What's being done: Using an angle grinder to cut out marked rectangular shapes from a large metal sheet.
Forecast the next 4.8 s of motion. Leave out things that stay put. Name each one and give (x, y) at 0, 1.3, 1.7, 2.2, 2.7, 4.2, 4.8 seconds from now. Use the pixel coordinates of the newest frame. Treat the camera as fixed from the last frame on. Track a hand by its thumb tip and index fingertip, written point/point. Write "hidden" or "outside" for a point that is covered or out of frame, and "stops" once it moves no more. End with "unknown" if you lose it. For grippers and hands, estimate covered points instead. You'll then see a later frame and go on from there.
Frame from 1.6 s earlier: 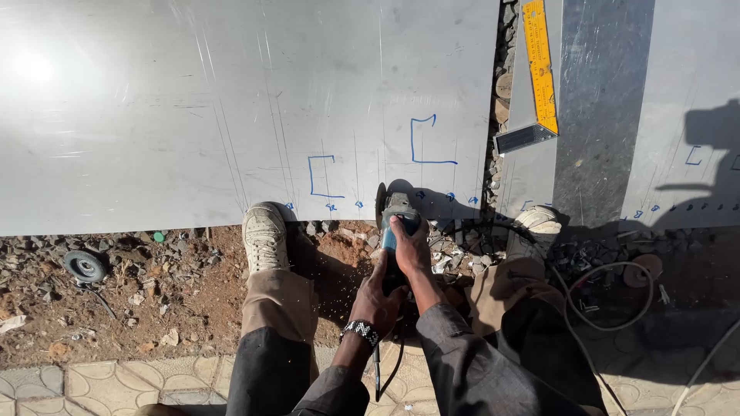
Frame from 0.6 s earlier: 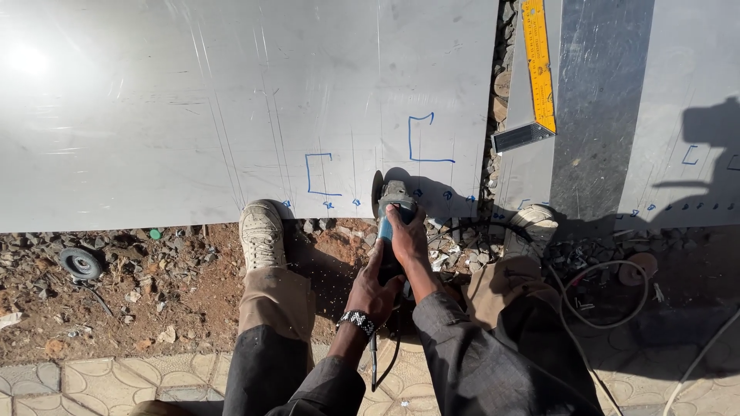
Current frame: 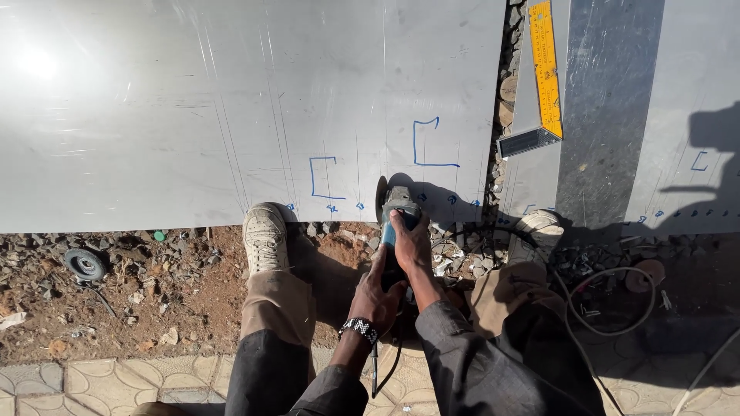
blue and grey angle grinder: (397, 220) (399, 213) (394, 213) (393, 207) (395, 205) (397, 192) (396, 180)
left hand: (405, 281)/(384, 245) (414, 282)/(389, 232) (404, 274)/(386, 229) (409, 273)/(386, 227) (409, 274)/(387, 226) (413, 259)/(389, 210) (410, 250)/(388, 201)
right hand: (387, 209)/(416, 212) (391, 203)/(417, 207) (395, 208)/(415, 208) (388, 198)/(416, 202) (391, 196)/(417, 200) (394, 184)/(421, 187) (392, 172)/(419, 177)

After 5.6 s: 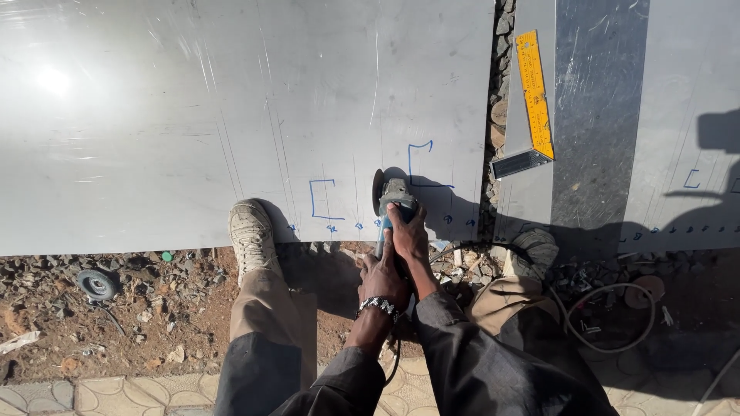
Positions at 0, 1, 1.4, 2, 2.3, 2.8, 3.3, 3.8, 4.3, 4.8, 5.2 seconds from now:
blue and grey angle grinder: (392, 211) (392, 209) (389, 197) (389, 196) (388, 188) (388, 176) (388, 171) (388, 189) (389, 183) (390, 181) (388, 174)
left hand: (406, 280)/(383, 231) (403, 277)/(386, 229) (401, 266)/(383, 218) (401, 265)/(383, 216) (399, 260)/(381, 210) (400, 249)/(382, 199) (401, 242)/(382, 191) (399, 254)/(382, 209) (398, 253)/(381, 205) (400, 246)/(384, 200) (397, 243)/(381, 195)
right hand: (389, 203)/(415, 206) (390, 200)/(416, 204) (386, 190)/(415, 194) (385, 189)/(411, 193) (386, 182)/(415, 188) (384, 169)/(415, 172) (385, 164)/(415, 167) (383, 178)/(412, 183) (387, 176)/(416, 181) (387, 172)/(416, 178) (383, 165)/(412, 170)

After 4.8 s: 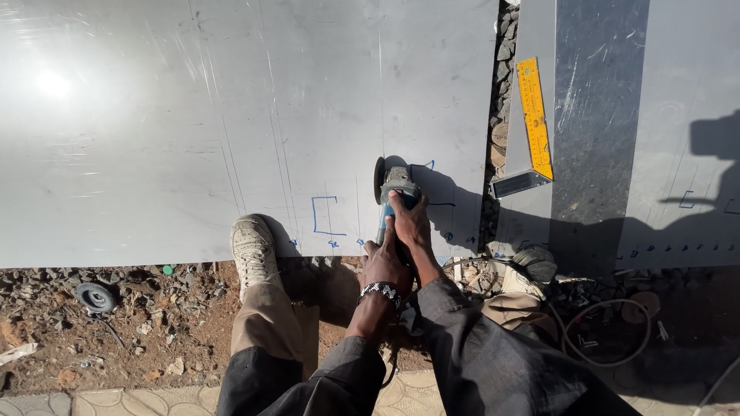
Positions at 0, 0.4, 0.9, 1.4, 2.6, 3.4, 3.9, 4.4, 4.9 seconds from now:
blue and grey angle grinder: (394, 200) (393, 193) (393, 175) (394, 182) (380, 202) (394, 152) (394, 157) (392, 149) (392, 149)
left hand: (404, 265)/(389, 219) (402, 263)/(386, 214) (408, 247)/(388, 198) (405, 251)/(388, 203) (394, 279)/(365, 220) (412, 223)/(388, 168) (416, 227)/(388, 174) (411, 220)/(385, 166) (413, 219)/(387, 167)
right hand: (391, 192)/(419, 195) (388, 185)/(416, 188) (389, 168)/(420, 169) (390, 175)/(421, 178) (376, 187)/(413, 197) (390, 140)/(419, 154) (393, 144)/(420, 157) (388, 138)/(418, 150) (389, 136)/(419, 149)

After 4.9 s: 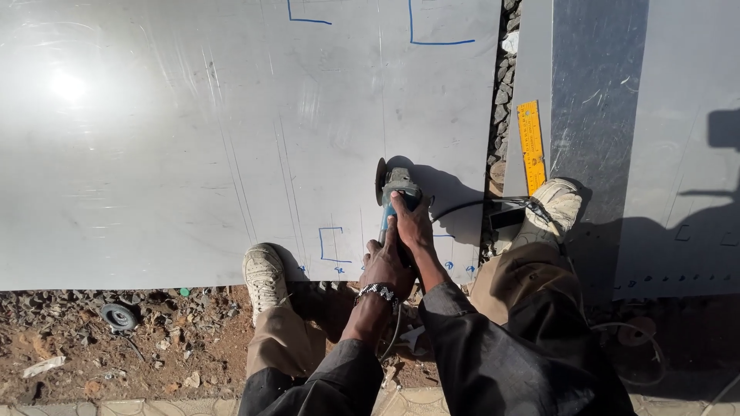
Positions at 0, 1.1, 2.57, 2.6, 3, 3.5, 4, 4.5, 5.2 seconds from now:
blue and grey angle grinder: (395, 201) (395, 186) (395, 170) (395, 169) (396, 172) (396, 168) (397, 158) (396, 152) (406, 163)
left hand: (413, 270)/(391, 220) (413, 257)/(388, 207) (411, 239)/(389, 188) (412, 238)/(389, 188) (411, 240)/(389, 191) (412, 236)/(389, 187) (412, 232)/(391, 179) (414, 224)/(390, 173) (433, 219)/(401, 176)
right hand: (392, 190)/(420, 194) (390, 175)/(418, 182) (391, 160)/(421, 166) (391, 160)/(421, 165) (392, 163)/(420, 170) (392, 159)/(420, 166) (393, 150)/(421, 157) (391, 144)/(419, 152) (399, 156)/(423, 167)

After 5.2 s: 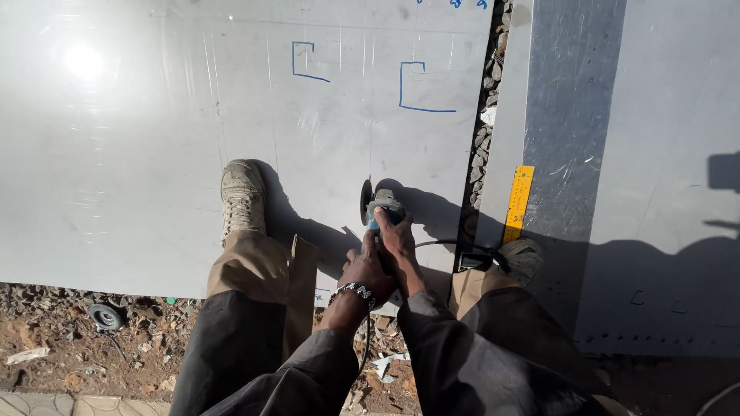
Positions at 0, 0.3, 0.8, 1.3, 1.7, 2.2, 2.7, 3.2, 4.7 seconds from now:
blue and grey angle grinder: (382, 217) (372, 207) (374, 197) (376, 198) (375, 194) (376, 183) (376, 186) (376, 185) (375, 165)
left hand: (395, 278)/(373, 233) (376, 266)/(361, 219) (382, 251)/(363, 210) (384, 256)/(365, 213) (382, 252)/(365, 209) (378, 246)/(364, 198) (378, 248)/(364, 201) (378, 250)/(364, 201) (376, 232)/(362, 183)
right hand: (377, 208)/(401, 215) (371, 197)/(394, 210) (373, 188)/(400, 199) (373, 188)/(400, 198) (373, 185)/(400, 192) (372, 174)/(399, 184) (372, 177)/(400, 187) (371, 176)/(400, 186) (370, 157)/(401, 167)

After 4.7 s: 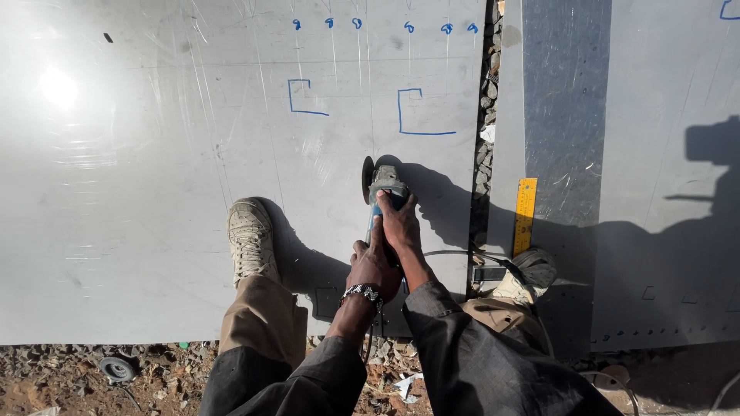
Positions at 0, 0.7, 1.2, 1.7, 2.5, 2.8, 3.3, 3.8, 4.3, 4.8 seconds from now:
blue and grey angle grinder: (385, 199) (385, 190) (384, 192) (384, 185) (383, 175) (382, 172) (381, 175) (372, 175) (382, 165) (387, 156)
left hand: (396, 268)/(375, 219) (394, 260)/(376, 209) (395, 260)/(376, 211) (394, 255)/(374, 206) (393, 245)/(375, 192) (394, 242)/(374, 191) (389, 238)/(371, 190) (381, 241)/(360, 189) (399, 220)/(372, 183) (404, 213)/(377, 171)
right hand: (380, 192)/(408, 195) (378, 182)/(408, 188) (379, 184)/(408, 191) (379, 178)/(409, 183) (378, 166)/(408, 173) (377, 165)/(408, 172) (377, 167)/(404, 177) (369, 163)/(399, 177) (380, 154)/(405, 167) (384, 145)/(407, 159)

